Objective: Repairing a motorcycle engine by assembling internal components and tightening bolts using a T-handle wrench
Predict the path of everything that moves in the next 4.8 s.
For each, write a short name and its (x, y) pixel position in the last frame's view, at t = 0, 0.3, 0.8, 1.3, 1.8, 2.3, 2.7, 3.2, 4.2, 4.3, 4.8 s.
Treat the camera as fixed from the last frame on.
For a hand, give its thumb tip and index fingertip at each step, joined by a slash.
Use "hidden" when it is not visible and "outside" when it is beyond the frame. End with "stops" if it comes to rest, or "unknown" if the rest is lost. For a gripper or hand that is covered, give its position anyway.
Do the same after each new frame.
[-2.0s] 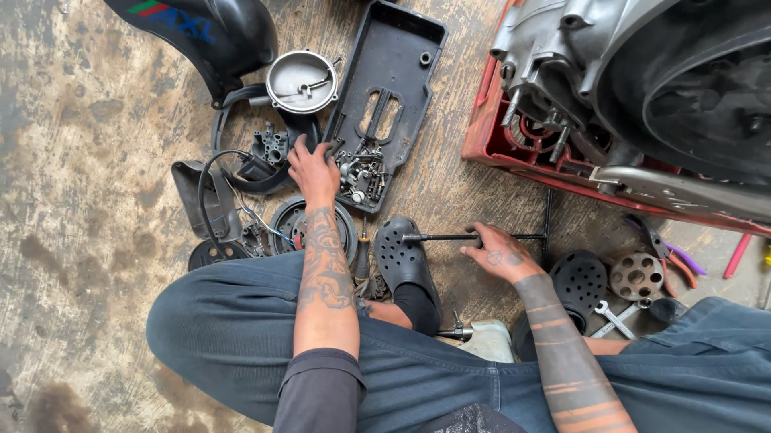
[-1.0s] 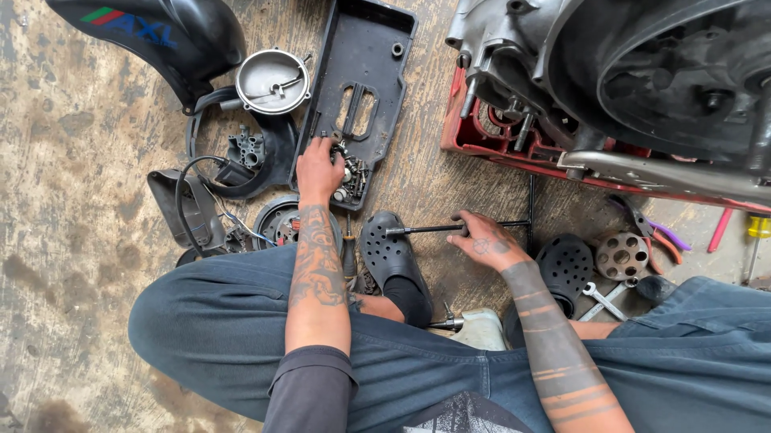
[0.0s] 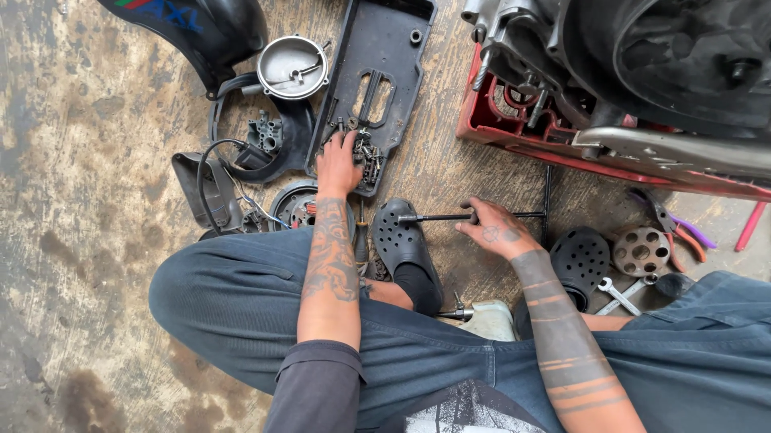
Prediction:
left hand: (359, 168)/(354, 133) (355, 169)/(349, 134) (352, 171)/(350, 155) (351, 172)/(348, 167) (347, 162)/(350, 158) (343, 161)/(344, 155) (340, 166)/(342, 157) (348, 178)/(334, 157) (582, 326)/(565, 303) (567, 298)/(570, 291) (553, 168)/(557, 193)
right hand: (461, 228)/(464, 210) (460, 226)/(464, 207) (464, 229)/(466, 211) (455, 235)/(464, 211) (458, 227)/(465, 204) (461, 223)/(475, 195) (459, 228)/(471, 197) (463, 231)/(472, 203) (585, 321)/(600, 309) (658, 291)/(671, 276) outside

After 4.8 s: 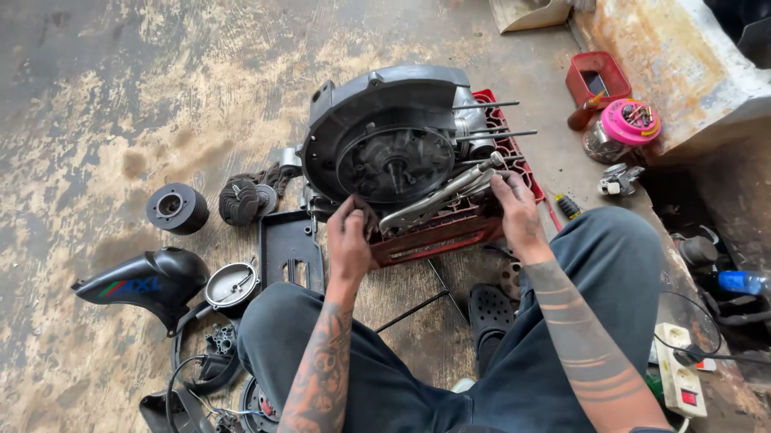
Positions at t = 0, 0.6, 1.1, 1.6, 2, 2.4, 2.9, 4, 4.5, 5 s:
left hand: (362, 214)/(373, 223) (406, 243)/(417, 238) (385, 244)/(398, 242) (366, 238)/(378, 228) (362, 233)/(372, 224) (359, 234)/(369, 223) (358, 233)/(366, 221) (352, 232)/(358, 220) stops
right hand: (489, 174)/(484, 176) (407, 249)/(402, 238) (393, 249)/(392, 238) (399, 188)/(412, 189) (401, 178)/(417, 182) (415, 177)/(411, 160) (416, 174)/(416, 157) (410, 170)/(413, 156) (413, 166)/(417, 155) (416, 167)/(418, 154)

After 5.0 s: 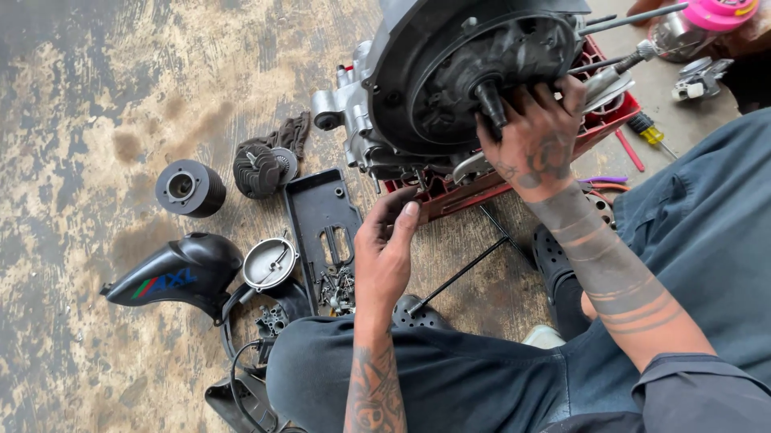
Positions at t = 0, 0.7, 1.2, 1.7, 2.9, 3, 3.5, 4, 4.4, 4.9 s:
black T-handle socket wrench: (460, 273) (460, 273) (454, 280) (453, 277) (558, 264) (554, 263) (484, 292) (473, 271) (662, 125) (610, 100)
silver locking pliers: (595, 94) (595, 94) (595, 94) (595, 94) (595, 94) (595, 94) (595, 94) (608, 150) (591, 178) (554, 188)
left hand: (414, 211)/(416, 193) (411, 210)/(412, 194) (387, 209)/(386, 194) (330, 243)/(331, 230) (505, 280)/(488, 256) (500, 277)/(488, 253) (467, 248)/(482, 271) (474, 224)/(475, 226) (668, 141)/(636, 99) (645, 75)/(609, 76)
right hand: (480, 109)/(482, 90) (487, 92)/(502, 96) (459, 268)/(452, 244) (467, 278)/(461, 265) (574, 292)/(557, 299) (568, 304)/(554, 310) (585, 193)/(570, 200) (614, 89)/(614, 132) (595, 94)/(589, 129) (603, 105)/(603, 133)

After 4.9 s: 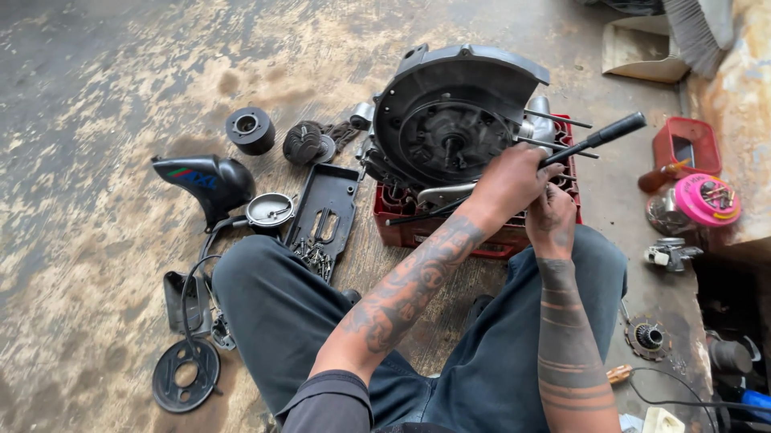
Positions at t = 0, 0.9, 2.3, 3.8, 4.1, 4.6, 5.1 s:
black T-handle socket wrench: (525, 171) (524, 177) (449, 258) (419, 259) (433, 280) (456, 288) (460, 278)
silver locking pliers: (455, 195) (460, 194) (510, 254) (488, 255) (484, 265) stops
left hand: (560, 171)/(548, 168) (545, 177)/(542, 169) (483, 257)/(483, 242) (439, 238)/(440, 239) (449, 237)/(448, 254) (457, 230)/(471, 235) (462, 219)/(469, 229)
right hand: (538, 186)/(533, 208) (545, 196)/(531, 212) (513, 246)/(509, 254) (491, 258)/(511, 238) (409, 373)/(454, 323) (432, 362)/(465, 309) (450, 346)/(473, 299)

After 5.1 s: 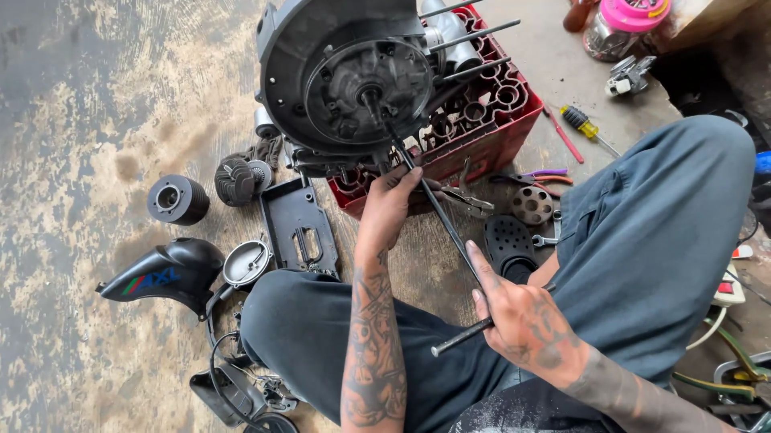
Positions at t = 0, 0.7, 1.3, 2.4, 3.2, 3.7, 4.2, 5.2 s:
black T-handle socket wrench: (448, 226) (441, 225) (435, 219) (441, 224) (439, 221) (434, 213) (437, 218) (443, 224)
left hand: (413, 169)/(427, 174) (409, 166)/(422, 168) (407, 164)/(420, 156) (415, 174)/(425, 172) (409, 181)/(423, 164) (413, 174)/(417, 168) (407, 168)/(423, 169) (415, 176)/(425, 177)
right hand: (480, 295)/(472, 239) (469, 291)/(459, 240) (460, 287)/(449, 241) (458, 370)/(468, 349) (485, 285)/(471, 306) (472, 314)/(450, 310) (461, 297)/(437, 292) (459, 314)/(431, 295)

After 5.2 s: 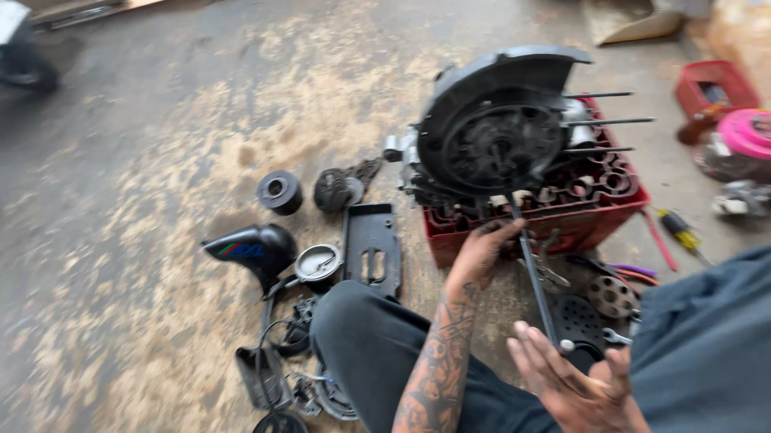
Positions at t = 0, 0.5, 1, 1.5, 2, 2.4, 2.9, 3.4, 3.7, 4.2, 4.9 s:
black T-handle socket wrench: (532, 274) (532, 272) (529, 278) (521, 257) (521, 249) (513, 260) (520, 242) (530, 255) (510, 256) (512, 248) (516, 253)
left hand: (513, 224)/(520, 228) (501, 217)/(511, 222) (504, 220)/(512, 221) (497, 234)/(509, 237) (495, 295)/(500, 299) (451, 340)/(468, 307) (541, 355)/(541, 346) (536, 325)/(538, 356) (483, 321)/(483, 337) (589, 350)/(577, 319) (485, 328)/(485, 326)
right hand: (530, 364)/(508, 335) (553, 359)/(534, 335) (567, 359)/(538, 339) (534, 351)/(552, 321) (537, 309)/(530, 336) (539, 304)/(514, 325) (558, 285)/(531, 304) (578, 375)/(571, 360) (577, 347)/(565, 320) (535, 357)/(528, 342) (561, 347)/(555, 325)

